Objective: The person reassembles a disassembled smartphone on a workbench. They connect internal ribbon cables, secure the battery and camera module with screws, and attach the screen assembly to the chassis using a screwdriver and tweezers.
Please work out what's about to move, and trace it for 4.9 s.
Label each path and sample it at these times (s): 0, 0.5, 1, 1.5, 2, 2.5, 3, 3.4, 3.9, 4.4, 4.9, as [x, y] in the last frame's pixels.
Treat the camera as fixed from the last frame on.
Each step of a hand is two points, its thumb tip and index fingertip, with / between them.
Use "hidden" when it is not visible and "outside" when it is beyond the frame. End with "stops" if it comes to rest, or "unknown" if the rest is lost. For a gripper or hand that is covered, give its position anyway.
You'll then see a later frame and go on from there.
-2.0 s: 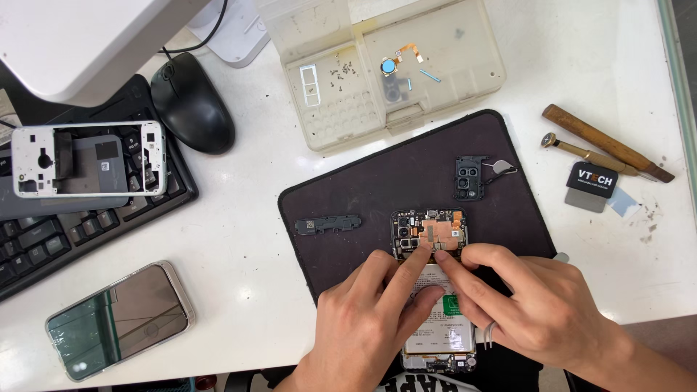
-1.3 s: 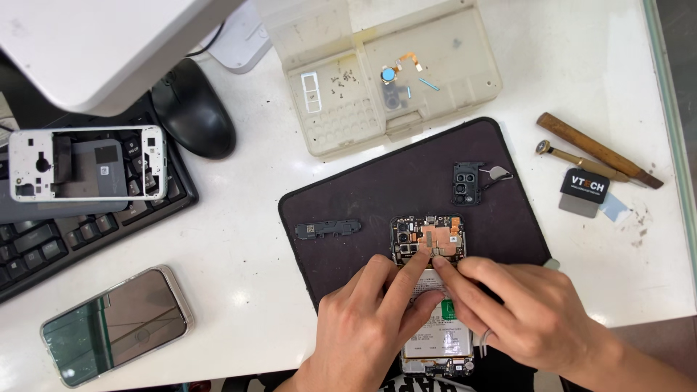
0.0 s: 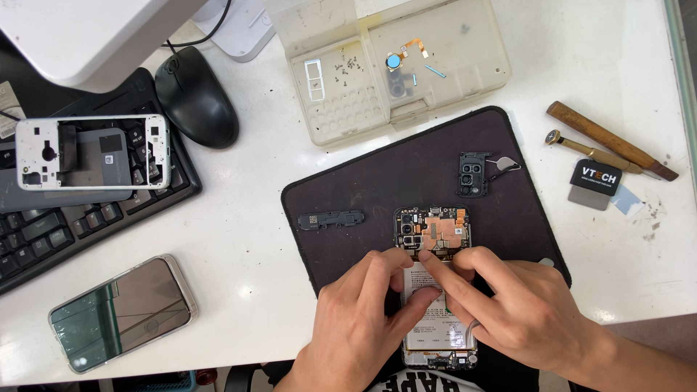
opened smartphone chassis with battery: [436, 289] [434, 289] [433, 288] [434, 288] [433, 288] [435, 288] [408, 250] [400, 247] [398, 245] stops
curved metal tweezers: [501, 296] [490, 285] [559, 292] [534, 289] [532, 288] [557, 282] [573, 313] [540, 298] [529, 294] [534, 281] [536, 284]
left hand: [434, 291]/[407, 256] [431, 291]/[404, 257] [426, 293]/[424, 254] [425, 297]/[437, 257] [424, 296]/[436, 257] [508, 350]/[435, 258] [370, 309]/[415, 255] [415, 314]/[434, 279] [415, 313]/[432, 279] [418, 312]/[439, 274] [420, 305]/[444, 270]
right hand: [453, 292]/[429, 259] [448, 286]/[427, 259] [505, 270]/[487, 248] [491, 279]/[458, 253] [481, 282]/[458, 257] [501, 251]/[491, 230] [510, 275]/[503, 253] [482, 277]/[474, 251] [477, 281]/[467, 259] stops

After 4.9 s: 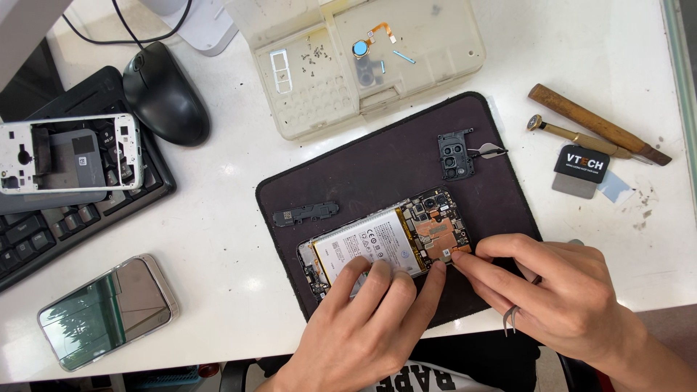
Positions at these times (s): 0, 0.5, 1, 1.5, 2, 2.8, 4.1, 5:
curved metal tweezers: [535, 282] [542, 303] [539, 286] [537, 263] [536, 265] [532, 265] [521, 294] [525, 286]
left hand: [411, 304]/[435, 268] [417, 304]/[442, 264] [415, 301]/[441, 268] [414, 291]/[443, 268] [419, 296]/[444, 264] [423, 295]/[449, 263] [400, 290]/[423, 246] [409, 302]/[432, 264]
right hand: [474, 273]/[462, 257] [486, 289]/[473, 265] [509, 288]/[503, 236] [507, 273]/[493, 230] [504, 277]/[492, 233] [500, 277]/[489, 236] [470, 301]/[455, 270] [482, 286]/[451, 261]

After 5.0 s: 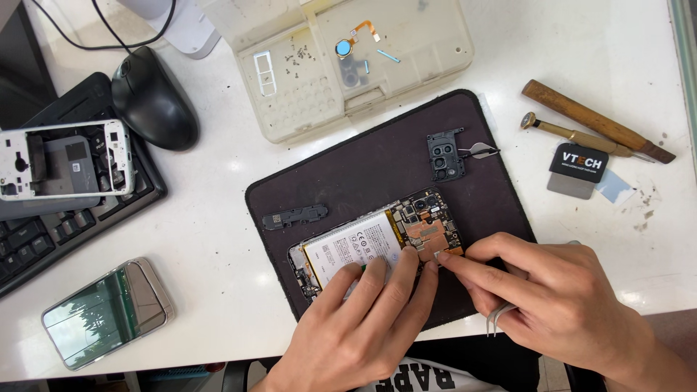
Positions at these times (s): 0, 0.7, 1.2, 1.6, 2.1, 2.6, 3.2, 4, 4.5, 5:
curved metal tweezers: [526, 285] [522, 295] [511, 307] [505, 313] [513, 314] [512, 312] [506, 311] [524, 312] [547, 312] [543, 305]
left hand: [404, 300]/[427, 262] [388, 311]/[407, 284] [384, 307]/[395, 285] [369, 322]/[380, 290] [323, 333]/[333, 307] [334, 329]/[333, 309] [388, 312]/[382, 286] [391, 294]/[410, 257] [399, 299]/[408, 255] [414, 295]/[426, 248]
right hand: [481, 284]/[449, 259] [470, 301]/[451, 269] [471, 305]/[442, 269] [451, 307]/[442, 269] [468, 311]/[451, 272] [476, 302]/[447, 273] [449, 297]/[425, 263] [477, 292]/[458, 270] [497, 284]/[481, 266] [487, 286]/[473, 264]

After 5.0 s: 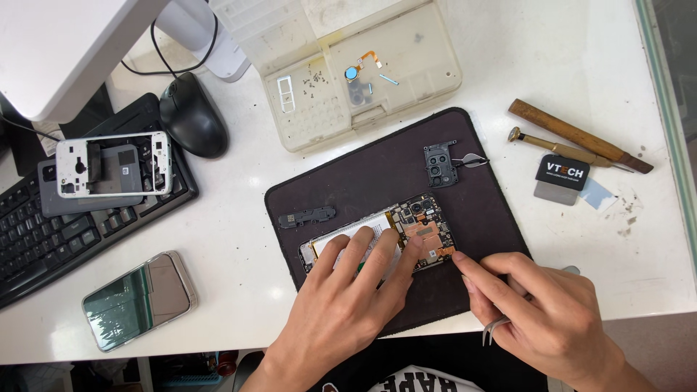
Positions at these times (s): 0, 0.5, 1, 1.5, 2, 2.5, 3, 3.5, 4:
opened smartphone chassis with battery: [377, 246] [377, 247] [375, 245] [378, 246] [385, 266] [436, 275] [434, 273] stops
curved metal tweezers: [525, 298] [530, 300] [519, 291] [517, 287] [530, 257] [542, 226] [539, 209] [533, 214] [533, 214]
left hand: [407, 287]/[416, 241] [408, 284]/[429, 241] [414, 286]/[432, 245] [384, 283]/[432, 238] [424, 287]/[416, 227] [472, 301]/[430, 236] [416, 329]/[411, 255] [410, 321]/[412, 241] [430, 368]/[403, 241]
right hand: [474, 281]/[459, 259] [478, 278]/[467, 256] [468, 274]/[454, 243] [461, 278]/[456, 237] [495, 256]/[511, 206] [521, 228]/[517, 196] [518, 220]/[512, 193] [479, 278]/[468, 242] [467, 275]/[454, 239]

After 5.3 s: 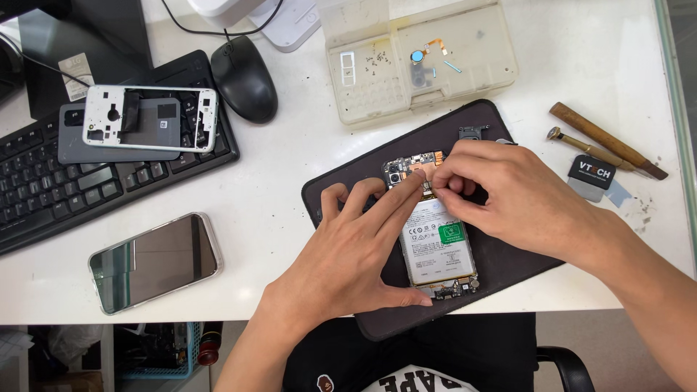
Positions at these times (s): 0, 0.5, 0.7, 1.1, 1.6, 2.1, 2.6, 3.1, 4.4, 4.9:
opened smartphone chassis with battery: [431, 226] [430, 226] [430, 225] [431, 225] [429, 219] [436, 212] stops
narrow black speaker module: [374, 189] [374, 189] [374, 189] [374, 189] [374, 189] [374, 189] [358, 216] [458, 277] [442, 279] [443, 277]
black camera cover bracket: [472, 135] [472, 135] [472, 135] [472, 135] [475, 153] [492, 147] [482, 149] stops
left hand: [430, 318]/[413, 189] [422, 326]/[412, 186] [422, 327]/[414, 186] [421, 323]/[417, 185] [420, 312]/[411, 180] [410, 224]/[426, 183] [351, 233]/[347, 207] [432, 288]/[434, 271] [403, 316]/[415, 287] [407, 323]/[415, 292]
right hand: [442, 202]/[440, 190] [441, 197]/[433, 185] [436, 198]/[439, 187] [436, 196]/[448, 192] [499, 173]/[501, 134] [507, 166]/[499, 142] [522, 217]/[514, 198] [476, 313]/[474, 276] [481, 304]/[468, 277] [480, 304]/[467, 275]

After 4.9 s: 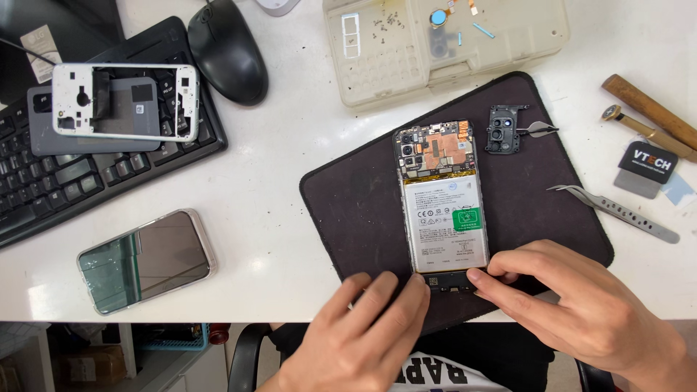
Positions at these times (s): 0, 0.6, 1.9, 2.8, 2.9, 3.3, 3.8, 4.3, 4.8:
narrow black speaker module: [449, 281] [448, 279] [452, 279] [454, 275] [452, 274] [461, 281] [466, 295] stops
gold precision screwdriver: [657, 136] [657, 136] [657, 136] [657, 136] [657, 136] [658, 124] [691, 85] outside outside
left hand: [407, 330]/[416, 296] [412, 318]/[427, 288] [433, 322]/[451, 278] [411, 303]/[427, 276] [410, 300]/[426, 276] [421, 299]/[429, 278] [426, 308]/[433, 290] [427, 316]/[437, 298] [434, 312]/[436, 292]
right hand: [490, 305]/[476, 274] [496, 301]/[494, 277] [501, 309]/[492, 284] [497, 301]/[491, 276] [490, 297]/[486, 277] [661, 143]/[668, 122] [640, 96]/[679, 72] [449, 0]/outside [434, 12]/outside

